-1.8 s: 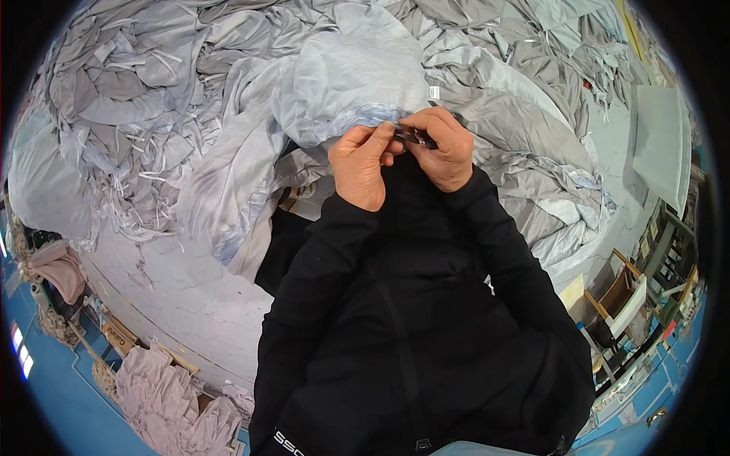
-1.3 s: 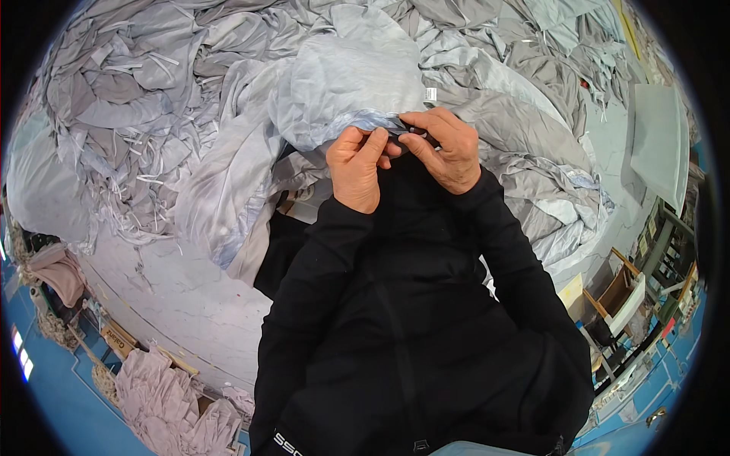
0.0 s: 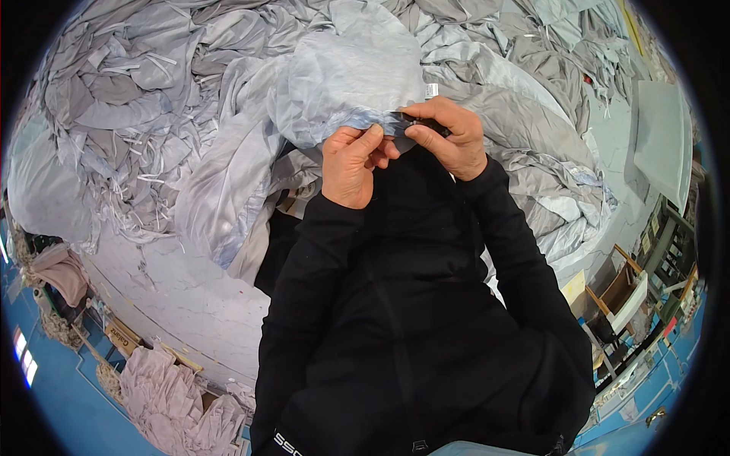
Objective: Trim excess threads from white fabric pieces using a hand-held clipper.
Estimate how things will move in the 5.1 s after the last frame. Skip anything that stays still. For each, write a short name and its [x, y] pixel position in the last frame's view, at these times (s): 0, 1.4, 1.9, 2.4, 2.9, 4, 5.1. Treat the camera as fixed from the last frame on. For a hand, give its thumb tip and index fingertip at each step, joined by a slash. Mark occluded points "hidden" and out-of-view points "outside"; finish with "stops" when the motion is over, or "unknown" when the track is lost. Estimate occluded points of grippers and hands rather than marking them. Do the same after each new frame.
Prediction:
black thread clipper: [415, 123] [408, 130] [402, 129] [419, 121] [431, 93] [431, 63] [412, 71]
pale blue-white and grey fabric piece: [346, 93] [345, 94] [344, 96] [343, 93] [332, 87] [314, 85] [310, 91]
left hand: [376, 122]/[383, 128] [376, 122]/[386, 131] [378, 124]/[386, 132] [375, 122]/[384, 131] [405, 120]/[381, 105] [390, 80]/[388, 89] [377, 108]/[381, 98]
right hand: [410, 130]/[408, 112] [411, 138]/[415, 119] [406, 137]/[410, 120] [410, 129]/[416, 97] [405, 97]/[399, 99] [407, 58]/[415, 63] [396, 88]/[406, 96]

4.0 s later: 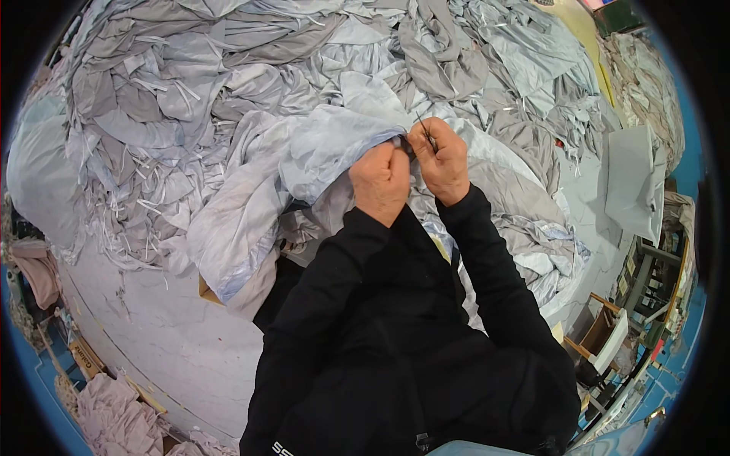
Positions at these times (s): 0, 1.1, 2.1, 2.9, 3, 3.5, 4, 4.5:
black thread clipper: [429, 137] [415, 143] [408, 175] [411, 151] [407, 158] [405, 151] [395, 184] [393, 188]
left hand: [396, 149]/[394, 156] [386, 171]/[388, 163] [380, 181]/[382, 172] [378, 179]/[381, 170] [376, 177]/[380, 169] [366, 178]/[371, 173] [367, 183]/[372, 183] [371, 186]/[373, 184]
right hand: [411, 132]/[416, 136] [402, 155]/[409, 162] [402, 180]/[401, 167] [410, 162]/[406, 150] [399, 167]/[397, 155] [387, 159]/[387, 149] [381, 188]/[385, 178] [385, 190]/[389, 181]

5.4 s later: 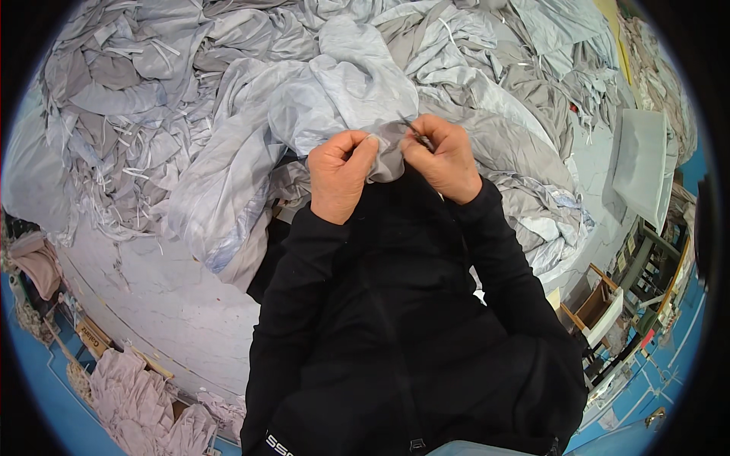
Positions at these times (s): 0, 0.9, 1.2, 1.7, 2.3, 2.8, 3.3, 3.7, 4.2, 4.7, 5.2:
black thread clipper: [419, 136] [418, 146] [431, 142] [405, 170] [398, 161] [380, 209] [402, 159] [391, 167] [402, 170] [468, 168] [390, 154]
left hand: [375, 140]/[377, 144] [372, 137]/[377, 147] [370, 137]/[376, 146] [369, 137]/[375, 146] [371, 139]/[377, 146] [360, 146]/[363, 152] [348, 150]/[354, 153] [349, 151]/[354, 152] [366, 157]/[369, 158] [350, 152]/[354, 154] [347, 162]/[343, 150]
right hand: [400, 145]/[406, 144] [407, 150]/[412, 148] [414, 159]/[418, 160] [400, 177]/[403, 162] [399, 169]/[399, 159] [380, 220]/[383, 192] [388, 170]/[393, 153] [384, 176]/[390, 156] [379, 177]/[388, 179] [426, 183]/[433, 184] [385, 163]/[380, 146]

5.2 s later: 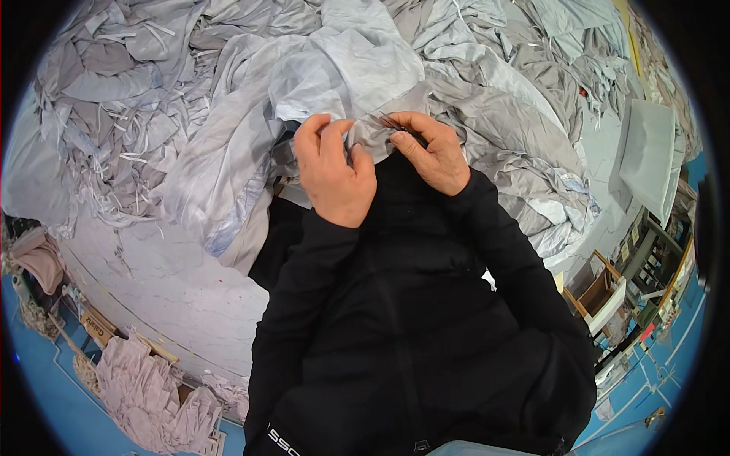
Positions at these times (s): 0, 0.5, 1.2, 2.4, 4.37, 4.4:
black thread clipper: [399, 129] [401, 135] [390, 143] [392, 127] [401, 124] [399, 125]
left hand: [354, 136]/[350, 123] [376, 141]/[362, 143] [366, 139]/[367, 144] [378, 159]/[365, 151] [150, 265]/[136, 272] [149, 266]/[131, 274]
right hand: [395, 138]/[389, 120] [396, 141]/[391, 120] [395, 152]/[393, 130] [400, 132]/[394, 120] [402, 130]/[397, 119] [403, 126]/[394, 119]

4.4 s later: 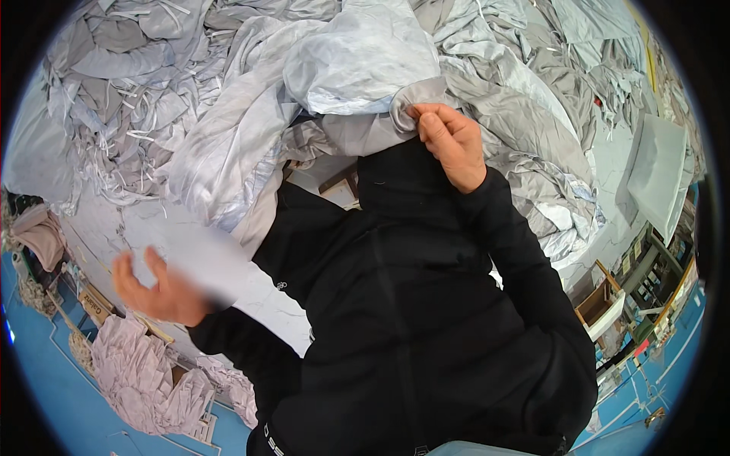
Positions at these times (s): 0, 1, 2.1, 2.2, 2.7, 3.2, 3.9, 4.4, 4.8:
black thread clipper: [415, 115] [559, 55] [443, 72] [439, 77] [417, 97] [398, 108] [387, 104] [380, 104] [436, 107]
pale blue-white and grey fabric piece: [356, 74] [368, 53] [343, 64] [339, 62] [342, 61] [337, 64] stops
left hand: [149, 245]/[131, 253] [376, 67]/[376, 59] [330, 108]/[320, 89] [374, 108]/[367, 82] [370, 96]/[375, 86] [355, 93]/[351, 97] [354, 94]/[348, 100] [351, 90]/[349, 97] [205, 161]/[213, 165]
right hand: [420, 116]/[410, 109] [508, 40]/[511, 35] [418, 72]/[424, 74] [421, 72]/[426, 71] [415, 104]/[403, 101] [396, 119]/[396, 94] [390, 118]/[390, 95] [388, 117]/[386, 94] [424, 114]/[426, 88]

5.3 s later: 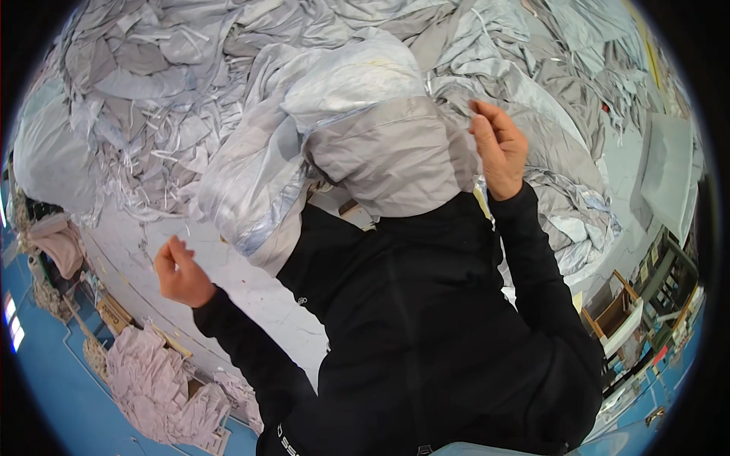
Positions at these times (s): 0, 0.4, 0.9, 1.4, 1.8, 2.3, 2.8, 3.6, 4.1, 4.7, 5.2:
black thread clipper: [476, 109] [437, 117] [442, 133] [425, 130] [436, 124] [432, 125] [421, 119] [448, 111] [447, 112] [430, 126] [452, 125]
pale blue-white and grey fabric piece: [351, 99] [357, 94] [360, 89] [361, 88] [355, 88] [353, 87] [349, 89] [357, 89] [360, 85] [359, 87] [358, 90]
left hand: [180, 241]/[170, 236] [407, 133]/[404, 112] [398, 118]/[395, 116] [397, 117]/[393, 116] [383, 121]/[376, 122] [390, 131]/[377, 116] [389, 134]/[377, 105] [406, 132]/[406, 113] [405, 117]/[405, 120] [406, 117]/[402, 120] [356, 118]/[356, 124]
right hand: [473, 118]/[471, 100] [436, 134]/[435, 117] [435, 137]/[440, 117] [424, 139]/[429, 121] [434, 136]/[439, 117] [430, 134]/[435, 114] [409, 124]/[414, 110] [425, 122]/[422, 119] [441, 119]/[443, 104] [432, 139]/[435, 118] [436, 130]/[436, 116]

